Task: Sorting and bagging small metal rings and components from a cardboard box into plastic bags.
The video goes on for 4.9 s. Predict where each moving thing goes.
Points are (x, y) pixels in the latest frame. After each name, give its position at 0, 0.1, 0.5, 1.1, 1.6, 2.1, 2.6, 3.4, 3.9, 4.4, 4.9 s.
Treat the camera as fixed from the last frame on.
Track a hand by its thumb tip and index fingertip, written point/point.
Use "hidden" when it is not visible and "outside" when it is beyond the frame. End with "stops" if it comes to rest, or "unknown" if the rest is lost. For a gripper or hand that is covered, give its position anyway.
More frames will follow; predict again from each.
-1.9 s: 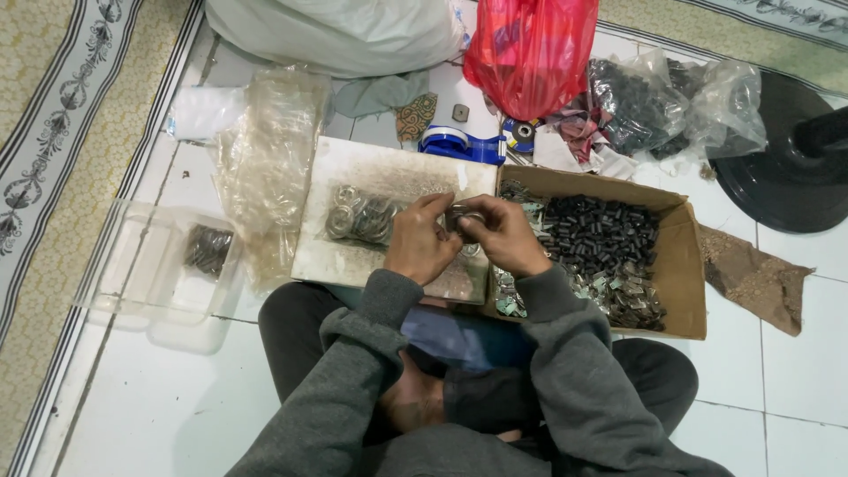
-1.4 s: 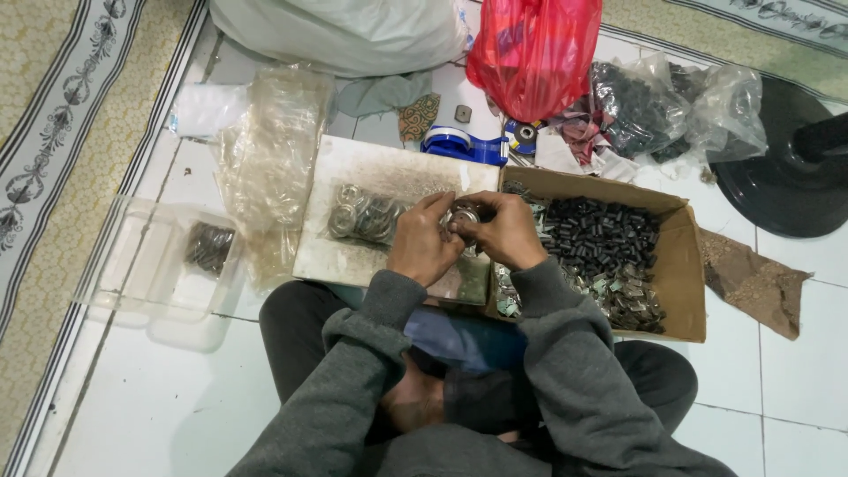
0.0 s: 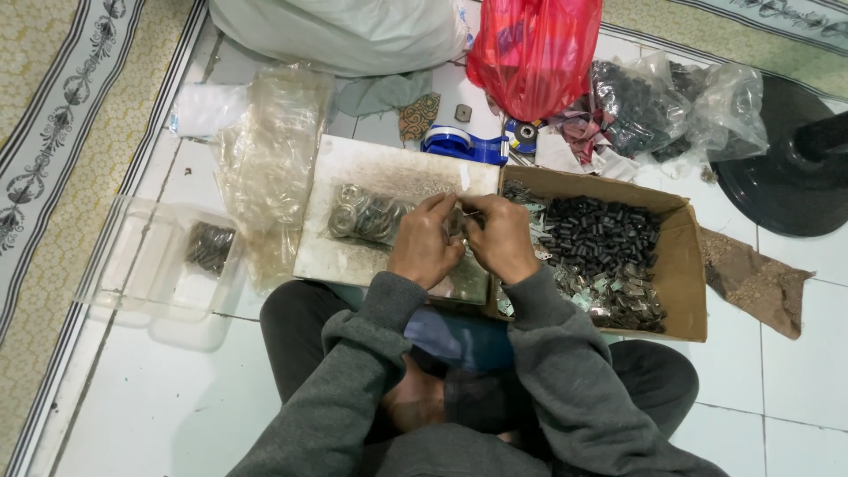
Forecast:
clear plastic bag of metal rings: (382, 219) (381, 219) (382, 219) (366, 192) (350, 185) (380, 196) (376, 217) (374, 221) (375, 220) (368, 219) (363, 219)
stack of silver metal rings: hidden hidden hidden (434, 235) (406, 208) (423, 218) (434, 216) (458, 211) hidden hidden hidden
left hand: (454, 237)/(452, 194) (452, 236)/(451, 193) (449, 233)/(450, 191) (364, 193)/(361, 149) (334, 176)/(330, 132) (370, 203)/(370, 161) (445, 235)/(449, 194) (444, 233)/(438, 191) (438, 244)/(434, 185) (424, 234)/(418, 212) (417, 227)/(416, 222)
right hand: (470, 220)/(458, 204) (462, 221)/(462, 194) (466, 232)/(470, 167) (453, 217)/(460, 200) (400, 220)/(405, 200) (421, 235)/(414, 200) (450, 205)/(450, 193) (456, 205)/(471, 194) (444, 225)/(459, 220) (444, 218)/(461, 224) (434, 226)/(445, 221)

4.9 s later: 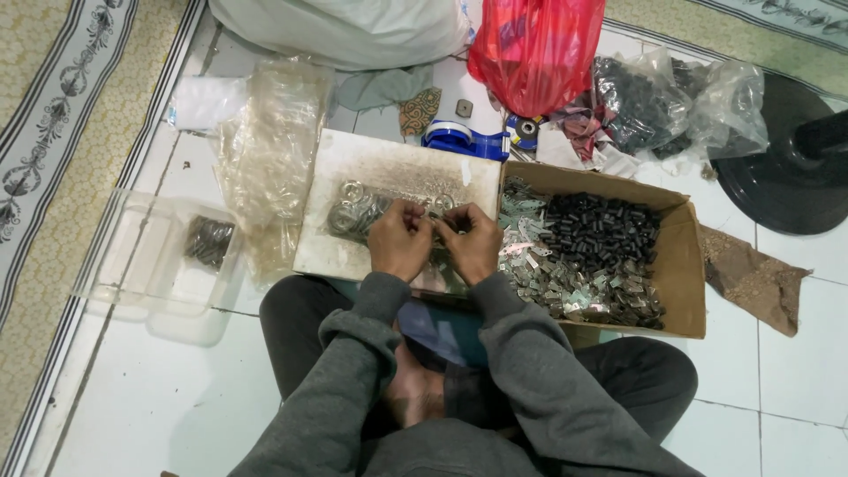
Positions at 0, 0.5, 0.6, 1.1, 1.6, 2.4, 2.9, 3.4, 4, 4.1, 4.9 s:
clear plastic bag of metal rings: (367, 215) (360, 215) (360, 214) (353, 213) (360, 213) (368, 211) (388, 187) (353, 179) (354, 184) stops
stack of silver metal rings: hidden hidden hidden (445, 220) (442, 231) hidden hidden hidden (360, 118) (351, 125) hidden
left hand: (421, 222)/(420, 218) (409, 219)/(410, 213) (412, 220)/(411, 214) (403, 217)/(398, 208) (412, 220)/(414, 216) (427, 224)/(426, 224) (371, 160)/(371, 158) (328, 168)/(306, 161) (325, 167)/(311, 143) (326, 166)/(309, 142) (316, 161)/(301, 144)
right hand: (438, 222)/(449, 217) (436, 235)/(436, 229) (437, 233)/(435, 225) (447, 226)/(455, 218) (436, 227)/(443, 217) (439, 233)/(430, 223) (396, 175)/(418, 158) (372, 141)/(367, 153) (337, 150)/(329, 103) (338, 157)/(317, 101) (353, 157)/(338, 137)

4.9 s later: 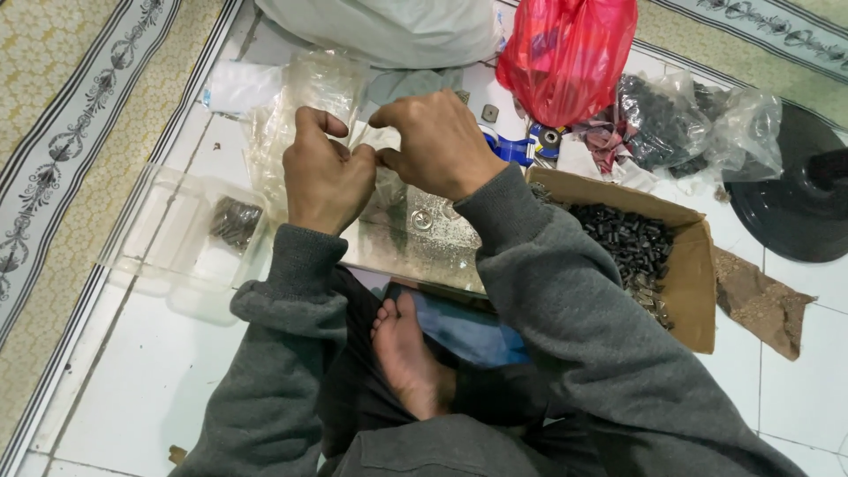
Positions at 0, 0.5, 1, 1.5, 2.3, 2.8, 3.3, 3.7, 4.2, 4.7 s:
clear plastic bag of metal rings: (384, 182) (384, 161) (384, 159) (390, 159) stops
stack of silver metal rings: (451, 209) (451, 209) (454, 213) (433, 215) (441, 143) hidden hidden hidden hidden hidden
left hand: (353, 151)/(340, 133) (345, 152)/(338, 134) (346, 151)/(340, 137) (355, 154)/(348, 138) (370, 169)/(360, 141) stops
right hand: (387, 151)/(375, 129) (451, 208)/(461, 179) (450, 222)/(453, 204) (426, 227)/(428, 210) (440, 143)/(448, 121) (399, 142)/(382, 113) (498, 244)/(474, 208) (491, 239)/(489, 216) stops

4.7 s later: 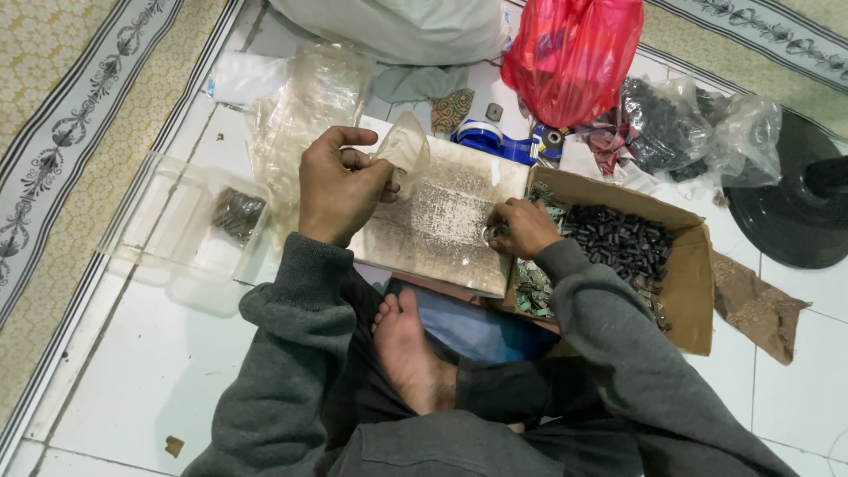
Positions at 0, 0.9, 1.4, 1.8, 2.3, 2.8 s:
clear plastic bag of metal rings: (404, 156) (399, 166) (404, 165) (437, 163) (437, 172) (438, 159)
left hand: (378, 169)/(372, 143) (382, 171)/(368, 148) (370, 143)/(359, 125) (429, 195)/(412, 164) (420, 174)/(416, 159) (425, 123)/(434, 126)
right hand: (490, 242)/(494, 223) (390, 164)/(395, 139) (439, 143)/(422, 139) (480, 121)/(471, 125) (453, 179)/(450, 180) (458, 133)/(464, 133)

